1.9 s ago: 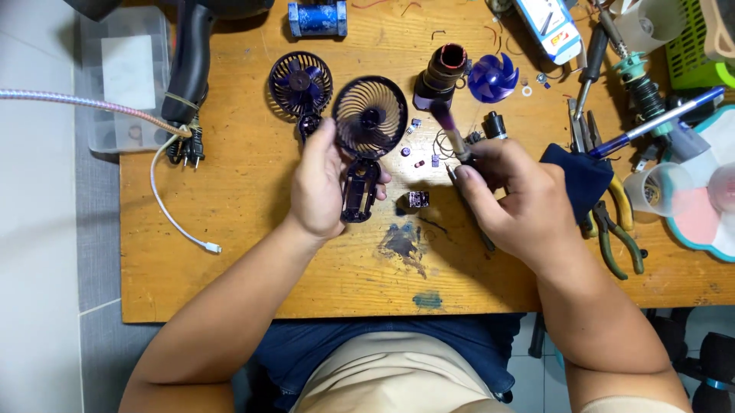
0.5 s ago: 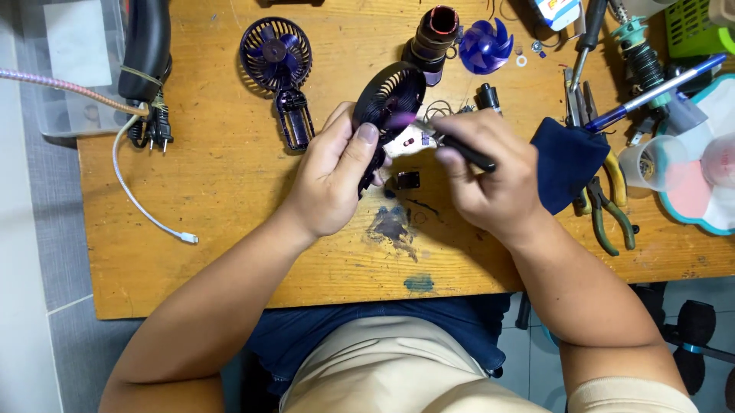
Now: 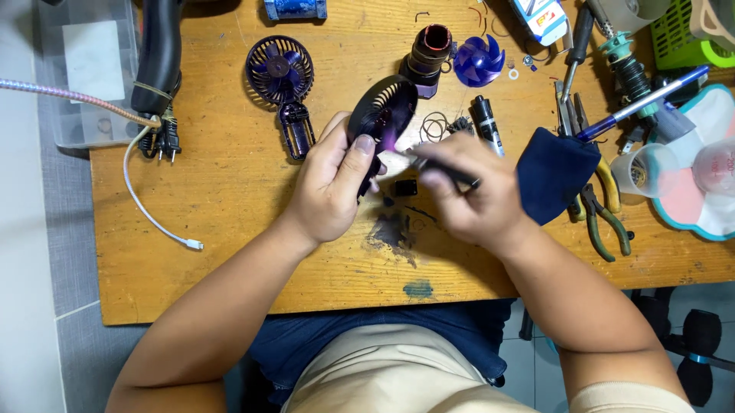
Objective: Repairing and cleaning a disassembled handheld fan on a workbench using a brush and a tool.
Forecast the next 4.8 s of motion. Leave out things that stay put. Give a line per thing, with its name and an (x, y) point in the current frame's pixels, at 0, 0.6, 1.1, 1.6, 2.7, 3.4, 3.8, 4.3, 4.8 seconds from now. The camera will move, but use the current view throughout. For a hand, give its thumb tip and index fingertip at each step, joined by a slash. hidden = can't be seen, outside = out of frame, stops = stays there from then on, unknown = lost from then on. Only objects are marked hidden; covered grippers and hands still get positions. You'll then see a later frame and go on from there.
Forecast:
dark purple fan housing half with round grille and open handle: (378, 128) (382, 133) (385, 136) (387, 136) (403, 130) (388, 127) (389, 131) (385, 131) (368, 147)
brush with black handle and purple bristles: (430, 164) (427, 164) (428, 172) (457, 157) (476, 163) (443, 185) (449, 180) (420, 201) (439, 199)
left hand: (361, 133)/(382, 144) (363, 134)/(388, 152) (353, 140)/(384, 149) (371, 166)/(382, 146) (369, 218)/(402, 128) (388, 163)/(398, 151) (390, 146)/(392, 140) (381, 133)/(381, 155) (382, 167)/(382, 139)
right hand: (423, 174)/(414, 152) (421, 175)/(413, 155) (421, 182)/(411, 165) (453, 173)/(441, 146) (466, 175)/(458, 150) (433, 196)/(417, 168) (431, 184)/(418, 167) (399, 199)/(390, 188) (426, 205)/(409, 193)

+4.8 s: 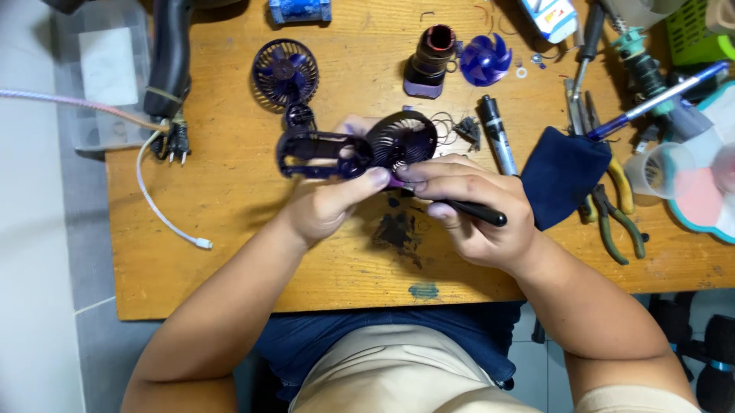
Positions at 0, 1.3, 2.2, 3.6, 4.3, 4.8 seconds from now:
dark purple fan housing half with round grille and open handle: (377, 148) (358, 150) (365, 142) (380, 151) stops
brush with black handle and purple bristles: (446, 201) (407, 225) (415, 220) (444, 224) (423, 234) (423, 234)
left hand: (391, 168)/(391, 140) (365, 173)/(377, 128) (364, 159)/(377, 107) (341, 155)/(375, 108) (340, 165)/(389, 117) (346, 169)/(392, 120)
right hand: (433, 207)/(416, 194) (390, 233)/(382, 213) (400, 231)/(389, 209) (434, 249)/(413, 214) (407, 254)/(391, 235) (405, 251)/(393, 235)

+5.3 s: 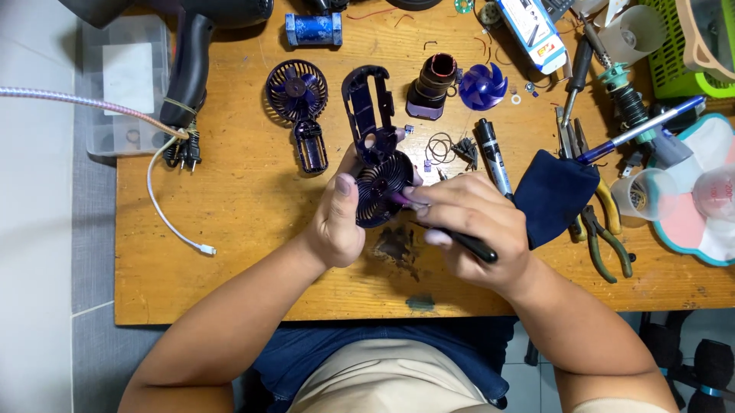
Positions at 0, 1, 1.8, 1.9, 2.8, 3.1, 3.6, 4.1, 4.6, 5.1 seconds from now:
dark purple fan housing half with round grille and open handle: (379, 168) (378, 169) (382, 176) (382, 175) (382, 174) (409, 172) (406, 177) (390, 165) (393, 175) (402, 180)
brush with black handle and purple bristles: (442, 227) (427, 238) (419, 253) (439, 248) (424, 240) (455, 224) (461, 214) (428, 244) (466, 209) (451, 227)
left hand: (338, 176)/(385, 133) (338, 185)/(385, 138) (344, 171)/(394, 137) (342, 171)/(393, 140) (356, 166)/(397, 147) (400, 205)/(427, 176) (393, 206)/(428, 164) (361, 169)/(416, 175) (370, 174)/(427, 183) (375, 181)/(422, 183)
right hand: (426, 240)/(414, 220) (410, 248)/(397, 231) (399, 267)/(388, 245) (416, 261)/(409, 236) (405, 248)/(402, 226) (432, 235)/(435, 204) (446, 218)/(442, 197) (406, 252)/(399, 237) (444, 219)/(441, 195) (429, 236)/(424, 216)

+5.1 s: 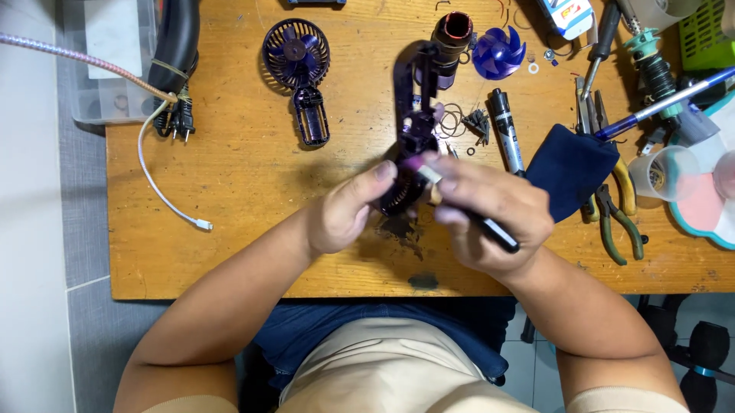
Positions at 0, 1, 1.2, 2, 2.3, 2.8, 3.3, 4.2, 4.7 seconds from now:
dark purple fan housing half with round grille and open handle: (410, 154) (321, 102) (334, 107) (348, 115) (351, 115) stops
brush with black handle and purple bristles: (462, 204) (476, 167) (459, 179) (447, 186) (447, 185) (450, 183) (449, 183) (448, 185) (448, 192)
left hand: (381, 154)/(431, 158) (296, 129)/(341, 86) (319, 132)/(343, 85) (342, 139)/(354, 82) (346, 140)/(362, 89) (350, 140)/(366, 96) (349, 140)/(362, 83) (352, 140)/(370, 95) (351, 141)/(366, 85)
right hand: (438, 214)/(433, 193) (476, 166)/(457, 155) (447, 186)/(437, 170) (443, 193)/(435, 174) (444, 193)/(438, 172) (442, 192)/(440, 172) (443, 192)/(436, 167) (445, 191)/(436, 170) (445, 201)/(441, 179)

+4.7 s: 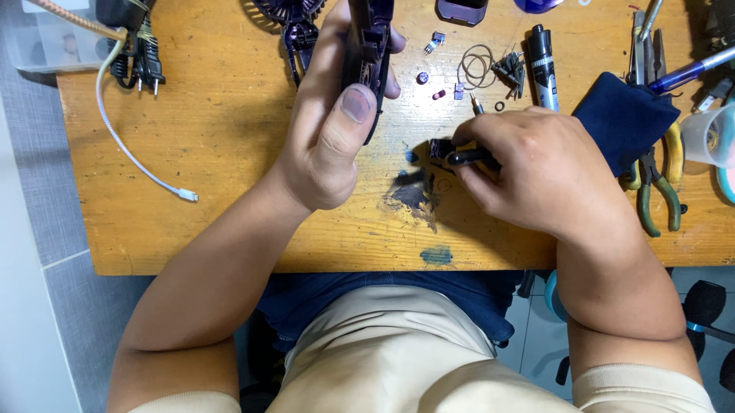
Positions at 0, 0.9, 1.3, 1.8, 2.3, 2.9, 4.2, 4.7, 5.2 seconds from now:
dark purple fan housing half with round grille and open handle: (365, 57) (302, 10) (331, 23) (405, 73) (411, 82) (427, 112) (432, 105) (419, 97) (417, 119)
brush with black handle and purple bristles: (471, 155) (447, 2) (579, 3) (501, 136) (501, 148) (469, 161) (451, 168) (476, 159) (486, 165)
small dark circuit board module: (440, 148) (410, 17) (428, 17) stops
left hand: (362, 94)/(379, 13) (245, 12)/outside (284, 24)/outside (366, 46)/(444, 34) (368, 54)/(450, 48) (398, 64)/(464, 112) (401, 60)/(467, 125) (392, 58)/(460, 88) (393, 101)/(461, 84)
right hand: (467, 166)/(463, 139) (425, 18)/outside (533, 12)/(531, 23) (480, 158)/(464, 117) (487, 166)/(480, 126) (448, 166)/(445, 136) (458, 176)/(423, 153) (453, 165)/(454, 139) (465, 170)/(463, 138)

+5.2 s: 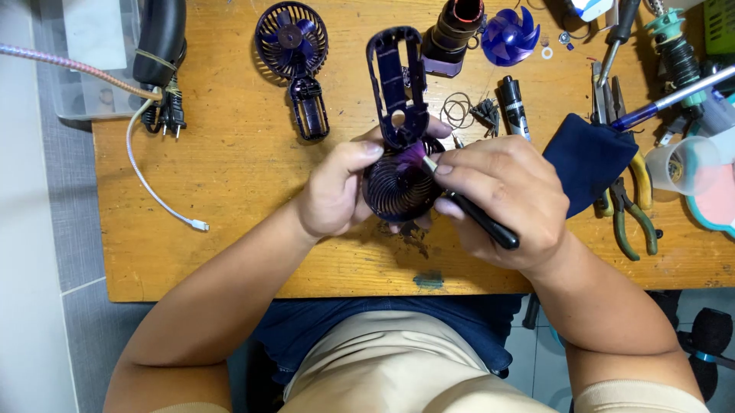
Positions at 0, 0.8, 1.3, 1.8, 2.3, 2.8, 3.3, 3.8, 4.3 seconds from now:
dark purple fan housing half with round grille and open handle: (403, 158) (399, 157) (377, 178) (387, 146) (401, 139) (405, 142) (412, 151) (408, 150) (407, 147)
brush with black handle and purple bristles: (459, 197) (464, 199) (437, 200) (470, 186) (452, 187) (464, 190) (454, 199) (451, 193) (467, 187)
left hand: (381, 145)/(440, 128) (381, 167)/(425, 114) (370, 180)/(430, 96) (394, 150)/(383, 54) (367, 119)/(428, 160) (361, 134)/(442, 137) (382, 160)/(428, 97) (380, 155)/(424, 104) (379, 145)/(427, 108)
right hand: (441, 202)/(439, 175) (444, 199)/(440, 180) (421, 209)/(412, 183) (453, 199)/(452, 172) (435, 198)/(430, 167) (450, 199)/(443, 172) (433, 211)/(427, 188) (432, 208)/(426, 182) (449, 199)/(442, 175)

